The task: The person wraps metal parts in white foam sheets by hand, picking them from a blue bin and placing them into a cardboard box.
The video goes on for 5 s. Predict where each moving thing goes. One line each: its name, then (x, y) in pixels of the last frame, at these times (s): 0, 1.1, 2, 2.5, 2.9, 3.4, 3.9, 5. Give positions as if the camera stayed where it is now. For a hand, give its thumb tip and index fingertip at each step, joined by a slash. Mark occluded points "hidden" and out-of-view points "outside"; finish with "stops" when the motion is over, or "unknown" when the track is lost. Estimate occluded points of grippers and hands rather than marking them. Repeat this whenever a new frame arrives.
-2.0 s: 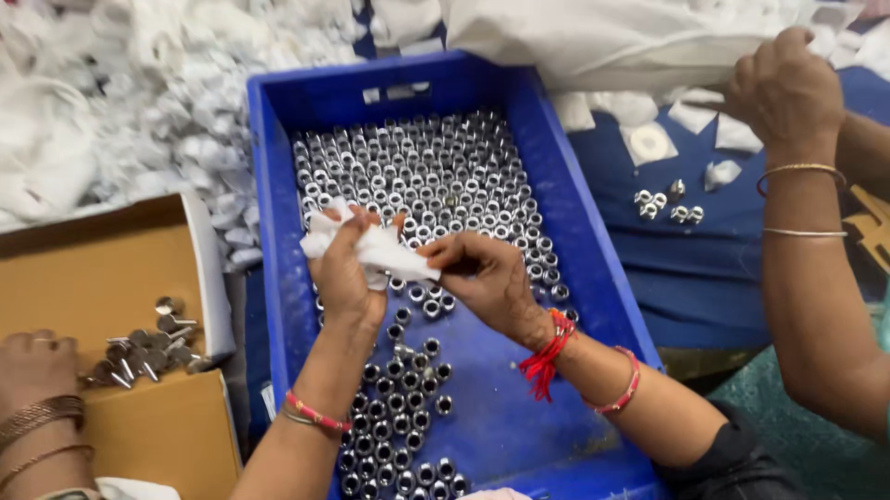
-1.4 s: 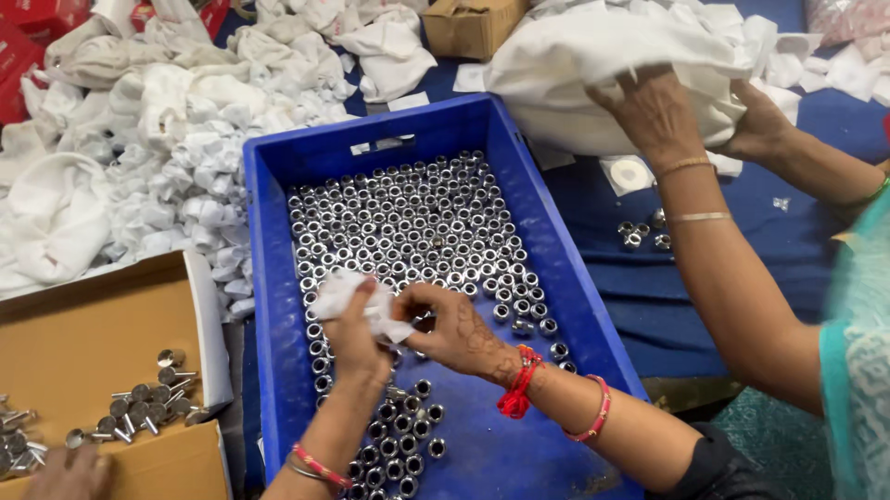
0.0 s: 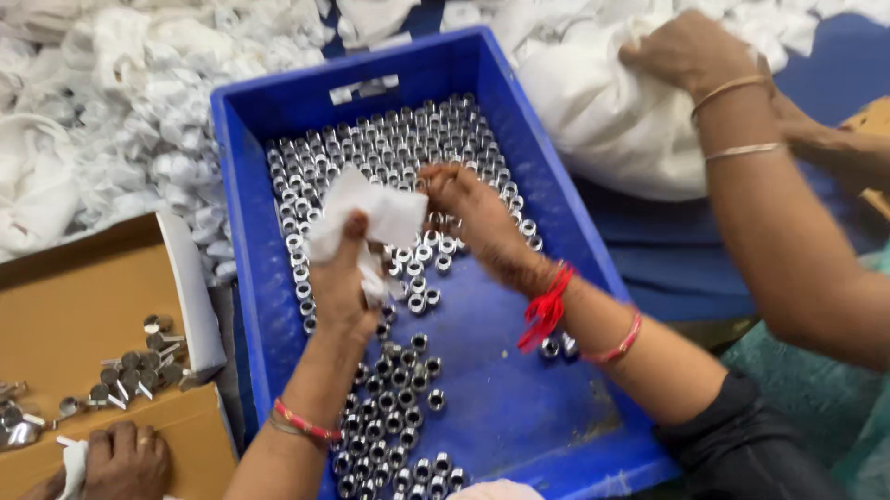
bunch of white foam sheets: (343, 233) (309, 219) (314, 236) (356, 239) (413, 258) (382, 253) (361, 244) (373, 251)
white foam sheet: (391, 215) (352, 205) (356, 215) (400, 222) (452, 243) (446, 251) (416, 244) (406, 244)
chrome metal nut: hidden (493, 293) (415, 253) (428, 233) hidden hidden hidden hidden
left hand: (356, 218)/(355, 207) (309, 198)/(324, 193) (317, 211)/(325, 206) (370, 225)/(375, 218) (455, 259)/(451, 247) (420, 241)/(406, 237) (385, 231)/(378, 224) (398, 238)/(393, 225)
right hand: (436, 183)/(421, 182) (505, 303)/(494, 284) (418, 252)/(396, 232) (432, 231)/(441, 222) (431, 234)/(432, 203) (426, 238)/(442, 226) (424, 264)/(400, 231) (427, 249)/(421, 234)

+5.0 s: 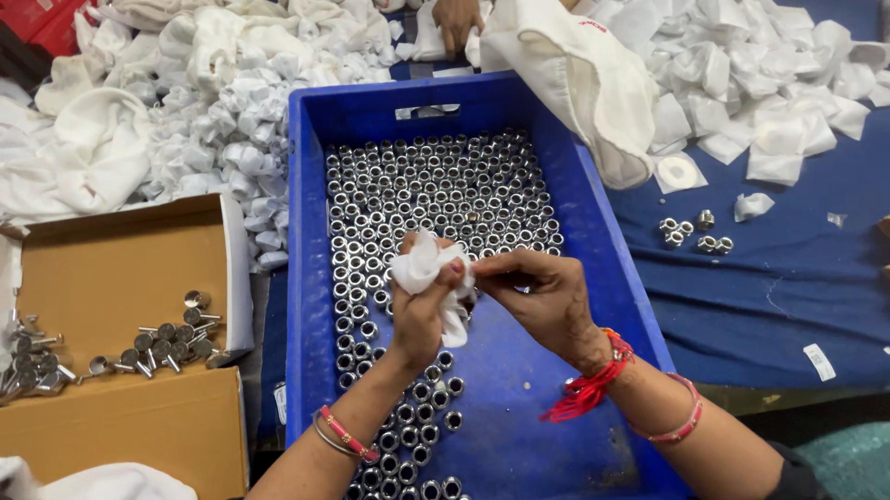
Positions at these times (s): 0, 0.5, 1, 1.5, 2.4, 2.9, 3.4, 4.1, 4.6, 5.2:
bunch of white foam sheets: (426, 274) (456, 284) (439, 265) (566, 369) (509, 273) (465, 274) (435, 266) (475, 285) (415, 256) (385, 257)
white foam sheet: (459, 272) (473, 268) (527, 226) (508, 249) hidden hidden hidden hidden hidden hidden
white foam sheet: hidden hidden hidden hidden hidden (509, 257) (535, 271) (513, 221) (456, 235) (413, 238)
red cardboard box: hidden hidden hidden hidden hidden hidden hidden (857, 92) (601, 173) (422, 33)
left hand: (453, 265)/(448, 250) (487, 278)/(488, 264) (471, 257)/(466, 246) (572, 390)/(581, 346) (528, 288)/(532, 269) (494, 285)/(491, 254) (476, 273)/(471, 257) (520, 285)/(516, 263) (451, 243)/(445, 238) (405, 227)/(401, 221)
right hand: (480, 280)/(477, 265) (496, 286)/(465, 251) (538, 233)/(520, 200) (517, 254)/(500, 248) (473, 265)/(456, 226) (526, 257)/(523, 245) (544, 225)/(555, 227) (530, 242)/(551, 215) (505, 265)/(495, 260) outside

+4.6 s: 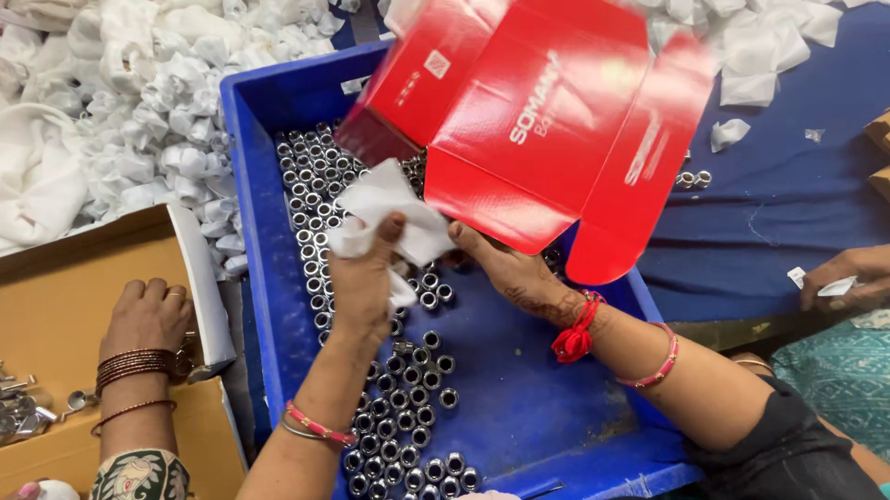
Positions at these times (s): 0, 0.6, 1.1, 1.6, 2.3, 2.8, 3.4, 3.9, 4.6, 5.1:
bunch of white foam sheets: (362, 239) (329, 244) (326, 234) (327, 230) (348, 239) (378, 246) (421, 258) (393, 241) (391, 245) (403, 256)
white foam sheet: (400, 211) (355, 220) (359, 208) (362, 194) (376, 215) (411, 222) (437, 232) (422, 221) (414, 224) (420, 229)
red cardboard box: (535, 125) (327, 0) outside hidden hidden hidden hidden hidden hidden hidden
chrome metal nut: hidden hidden hidden hidden (480, 253) (470, 261) (489, 248) (512, 235) (482, 271) (468, 262)
left hand: (396, 219)/(392, 216) (343, 209)/(340, 204) (346, 203)/(339, 196) (356, 202)/(351, 189) (361, 206)/(367, 201) (402, 219)/(396, 220) (456, 241)/(454, 238) (424, 224)/(425, 215) (410, 221)/(418, 220) (426, 233)/(434, 229)
right hand: (457, 234)/(448, 231) outside (308, 79)/(284, 32) (513, 265)/(498, 251) (477, 275)/(473, 243) (482, 257)/(464, 261) (483, 259)/(481, 244) (506, 253)/(494, 228) (499, 273)/(463, 262) (493, 264)/(468, 258)

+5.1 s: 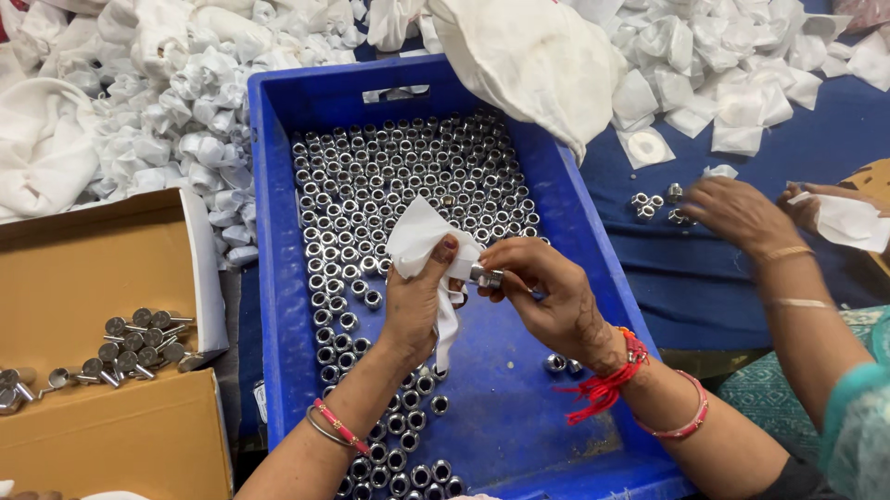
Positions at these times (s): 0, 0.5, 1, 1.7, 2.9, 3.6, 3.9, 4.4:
bunch of white foam sheets: (420, 264) (413, 262) (411, 262) (402, 262) (418, 269) (427, 276) (427, 278) (455, 321)
white foam sheet: (439, 239) (444, 241) (437, 239) (427, 239) (446, 244) (456, 246) (454, 244) (474, 280)
chrome metal nut: (485, 276) (508, 250) (486, 282) (486, 265) (500, 259) (496, 247) hidden hidden
left hand: (446, 244)/(452, 241) (445, 241)/(450, 243) (438, 242)/(443, 240) (433, 245)/(431, 239) (456, 257)/(453, 254) (463, 265)/(462, 260) (464, 265)/(461, 253) (496, 308)/(486, 284)
right hand: (510, 282)/(487, 273) (523, 258)/(497, 227) (492, 298)/(483, 269) (498, 289)/(482, 263) (519, 268)/(497, 241) (504, 269)/(504, 237) (492, 293)/(501, 227) (485, 304)/(498, 223)

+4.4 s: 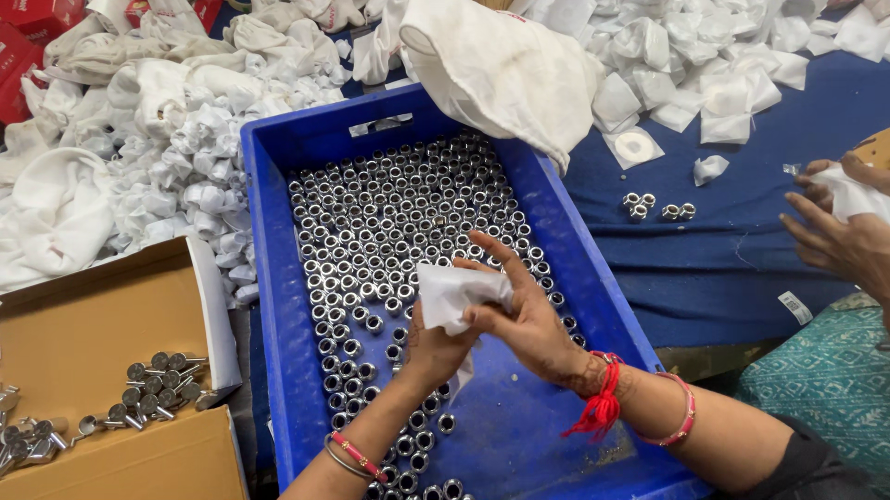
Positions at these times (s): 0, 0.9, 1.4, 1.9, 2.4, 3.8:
bunch of white foam sheets: (451, 333) (407, 291) (432, 300) (432, 302) (458, 309) (494, 334)
white foam sheet: (462, 292) (461, 263) (456, 282) (455, 282) (477, 285) (487, 271)
left hand: (489, 317)/(478, 294) (438, 274)/(437, 258) (459, 281)/(458, 275) (446, 280)/(462, 280) (476, 293)/(486, 290) (482, 347)/(482, 330)
right hand: (470, 316)/(478, 234) (483, 292)/(498, 236) (478, 322)/(457, 290) (489, 302)/(477, 283) (488, 293)/(499, 279) (488, 270)/(483, 257)

